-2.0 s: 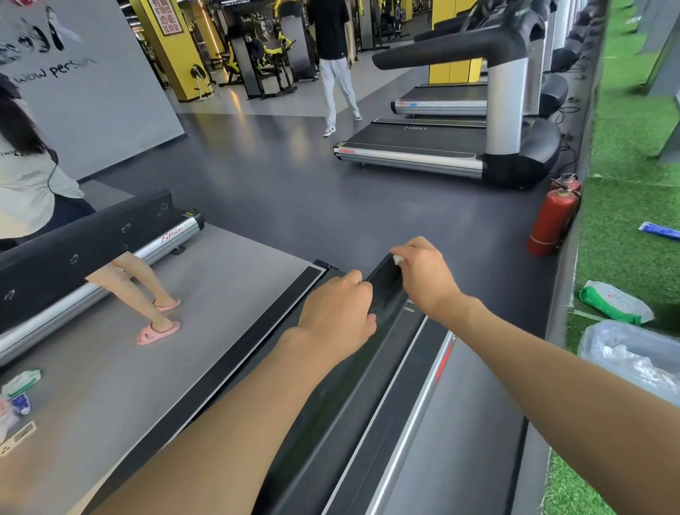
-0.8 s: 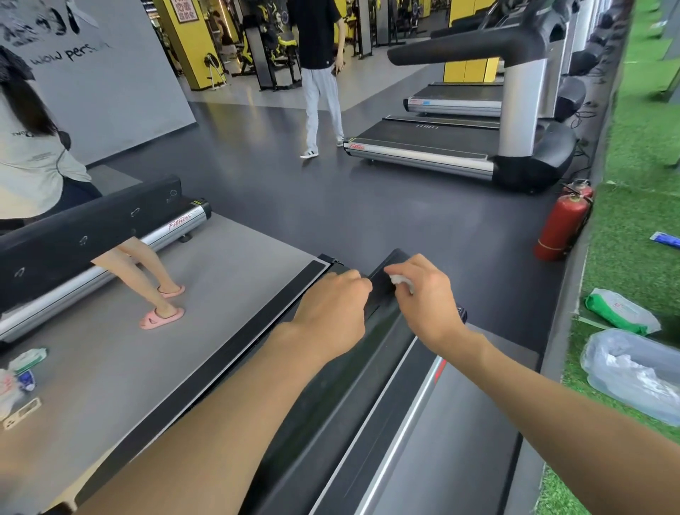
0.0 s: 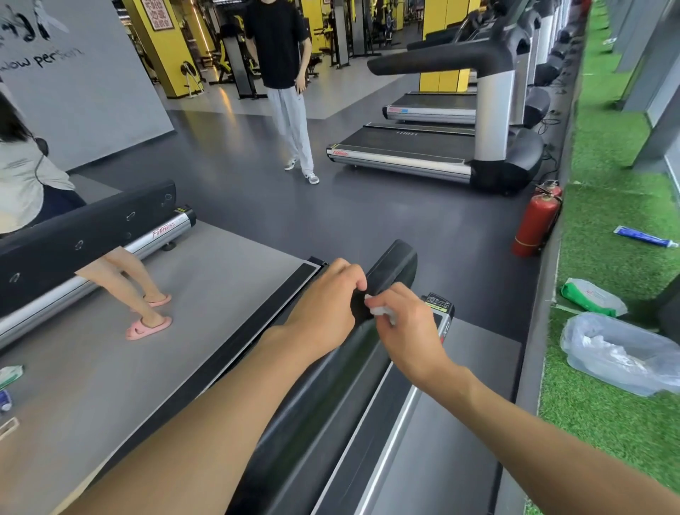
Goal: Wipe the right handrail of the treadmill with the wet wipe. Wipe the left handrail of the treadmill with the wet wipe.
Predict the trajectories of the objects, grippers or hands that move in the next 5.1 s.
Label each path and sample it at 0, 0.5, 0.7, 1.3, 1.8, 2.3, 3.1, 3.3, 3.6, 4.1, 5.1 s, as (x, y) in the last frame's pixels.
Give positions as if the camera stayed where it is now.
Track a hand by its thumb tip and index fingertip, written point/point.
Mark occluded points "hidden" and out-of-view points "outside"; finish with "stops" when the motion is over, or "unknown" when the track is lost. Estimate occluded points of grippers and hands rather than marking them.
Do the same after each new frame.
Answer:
small crumpled white wet wipe: (381, 310) (352, 357) (339, 384) (391, 310) (426, 203) (395, 148) (249, 181) (210, 189) (144, 191) (37, 379) outside
left hand: (329, 303)/(360, 291) (314, 329)/(345, 308) (308, 331)/(338, 318) (334, 288)/(350, 289) (404, 194)/(411, 200) (389, 147)/(386, 151) (240, 182)/(246, 184) (205, 189)/(212, 194) (146, 186)/(155, 187) (62, 408)/(17, 459) outside
right hand: (384, 313)/(368, 308) (357, 364)/(339, 357) (344, 390)/(322, 382) (391, 316)/(375, 303) (428, 205)/(418, 200) (390, 153)/(392, 140) (251, 183)/(237, 188) (211, 189)/(195, 194) (140, 184)/(123, 197) (34, 376)/(33, 384) outside

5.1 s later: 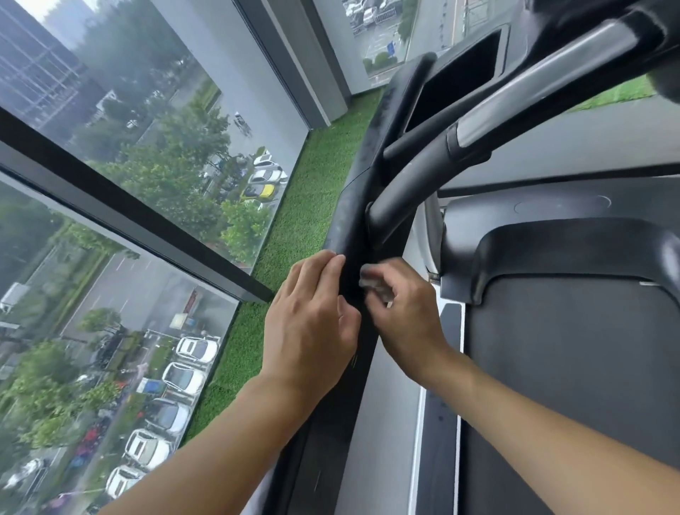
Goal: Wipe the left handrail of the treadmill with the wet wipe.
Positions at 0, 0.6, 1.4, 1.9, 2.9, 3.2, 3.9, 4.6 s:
small crumpled white wet wipe: (375, 287) (390, 294) (384, 286) (370, 291) (392, 329) (380, 322) (361, 332) (385, 342)
left hand: (336, 296)/(331, 260) (335, 295)/(332, 257) (335, 296)/(332, 257) (336, 297)/(332, 258) (335, 298)/(333, 261) (337, 298)/(333, 261) (320, 367)/(311, 317) (321, 367)/(312, 317)
right hand: (373, 285)/(360, 270) (391, 299)/(381, 290) (382, 288)/(376, 278) (368, 289)/(356, 282) (389, 332)/(384, 325) (379, 321)/(370, 311) (363, 327)/(351, 322) (387, 345)/(376, 340)

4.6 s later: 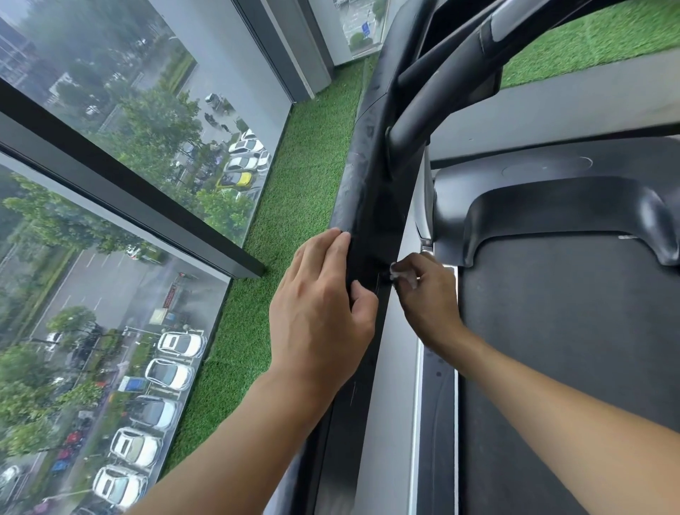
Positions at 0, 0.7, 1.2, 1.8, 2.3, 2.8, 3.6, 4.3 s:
small crumpled white wet wipe: (402, 275) (390, 263) (386, 267) (393, 297) (396, 311) (384, 293) (386, 307) (403, 341)
left hand: (352, 283)/(339, 238) (350, 284)/(338, 237) (351, 283)/(338, 237) (351, 283)/(338, 236) (350, 282)/(338, 237) (334, 342)/(331, 284) (334, 341)/(333, 284) (335, 335)/(332, 282)
right hand: (403, 278)/(393, 273) (391, 265)/(377, 255) (383, 264)/(373, 260) (390, 293)/(381, 293) (396, 306)/(385, 302) (382, 294)/(368, 285) (385, 304)/(374, 299) (412, 334)/(389, 323)

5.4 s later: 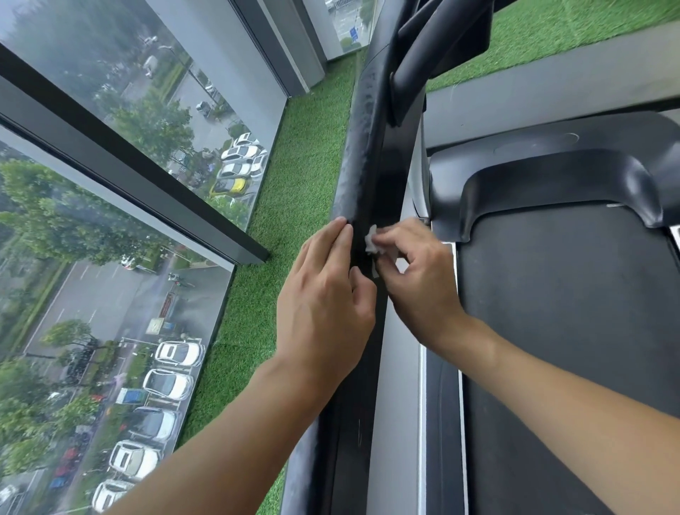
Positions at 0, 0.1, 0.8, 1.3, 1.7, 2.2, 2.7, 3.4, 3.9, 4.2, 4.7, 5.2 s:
small crumpled white wet wipe: (377, 246) (379, 249) (395, 286) (381, 273) (375, 258) (387, 282) (389, 301) (369, 296) (376, 315) (384, 315) (389, 331) (366, 319)
left hand: (352, 265)/(339, 226) (351, 266)/(340, 227) (352, 264)/(341, 226) (352, 265)/(340, 227) (352, 265)/(341, 228) (352, 263)/(341, 227) (352, 282)/(340, 236) (343, 331)/(332, 277) (343, 330)/(332, 275) (343, 330)/(332, 275) (345, 330)/(333, 275) (339, 373)/(325, 309)
right hand: (384, 246)/(373, 240) (384, 247)/(375, 246) (397, 285)/(390, 284) (386, 274)/(376, 270) (377, 260)/(369, 261) (389, 286)/(382, 287) (390, 303)/(384, 305) (375, 290)/(365, 296) (383, 316)/(374, 318) (389, 317)/(380, 320) (391, 332)/(381, 333) (372, 313)/(361, 318)

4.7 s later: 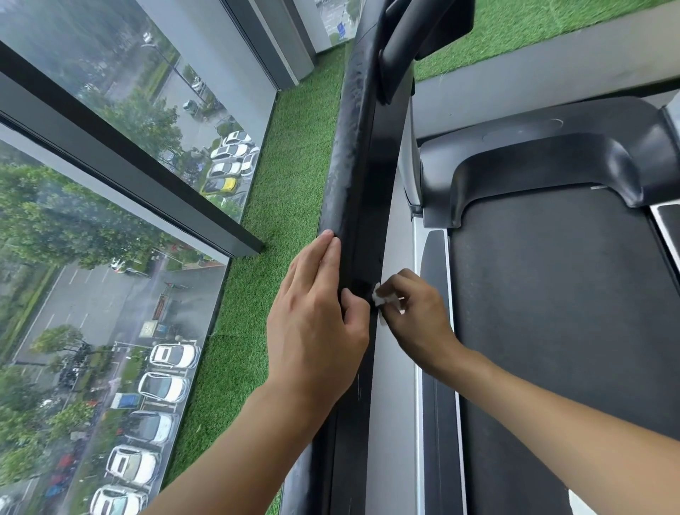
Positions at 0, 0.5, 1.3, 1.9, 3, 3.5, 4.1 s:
small crumpled white wet wipe: (384, 297) (362, 278) (378, 297) (375, 301) (369, 342) (375, 367) (357, 367)
left hand: (342, 286)/(329, 238) (337, 326)/(322, 270) (338, 326)/(322, 277) (338, 326)/(322, 277) (329, 385)/(315, 324) stops
right hand: (386, 298)/(376, 299) (367, 272)/(356, 278) (385, 300)/(375, 301) (379, 304)/(371, 305) (373, 344)/(365, 345) (377, 367)/(368, 370) (353, 359)/(350, 369)

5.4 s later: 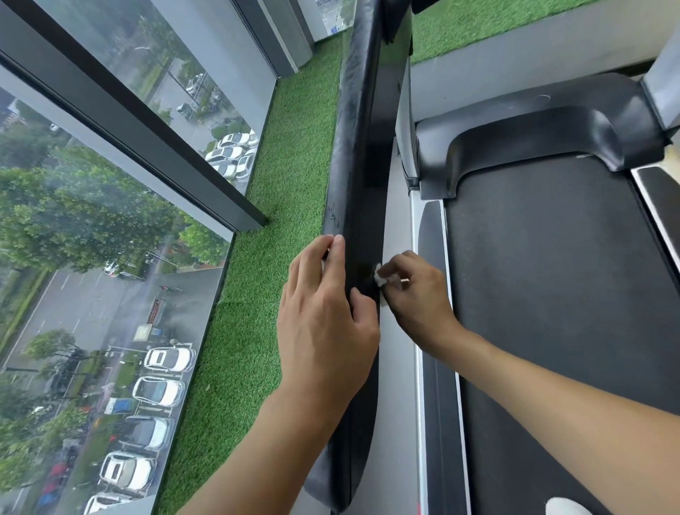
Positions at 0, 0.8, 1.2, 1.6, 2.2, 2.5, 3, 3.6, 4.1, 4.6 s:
small crumpled white wet wipe: (384, 277) (371, 263) (383, 300) (383, 294) (364, 288) (368, 309) (384, 328) (364, 328) (370, 345) (380, 362)
left hand: (349, 291)/(332, 240) (349, 291)/(331, 242) (349, 291)/(332, 240) (349, 293)/(330, 243) (342, 341)/(329, 285) (343, 342)/(329, 287) (343, 341)/(328, 285) (340, 344)/(330, 293) (335, 368)/(328, 311) (335, 370)/(328, 312)
right hand: (387, 280)/(377, 279) (377, 258)/(369, 267) (384, 300)/(374, 303) (387, 297)/(380, 299) (370, 282)/(361, 291) (372, 303)/(364, 311) (387, 332)/(377, 334) (367, 322)/(359, 330) (374, 343)/(365, 346) (383, 359)/(372, 365)

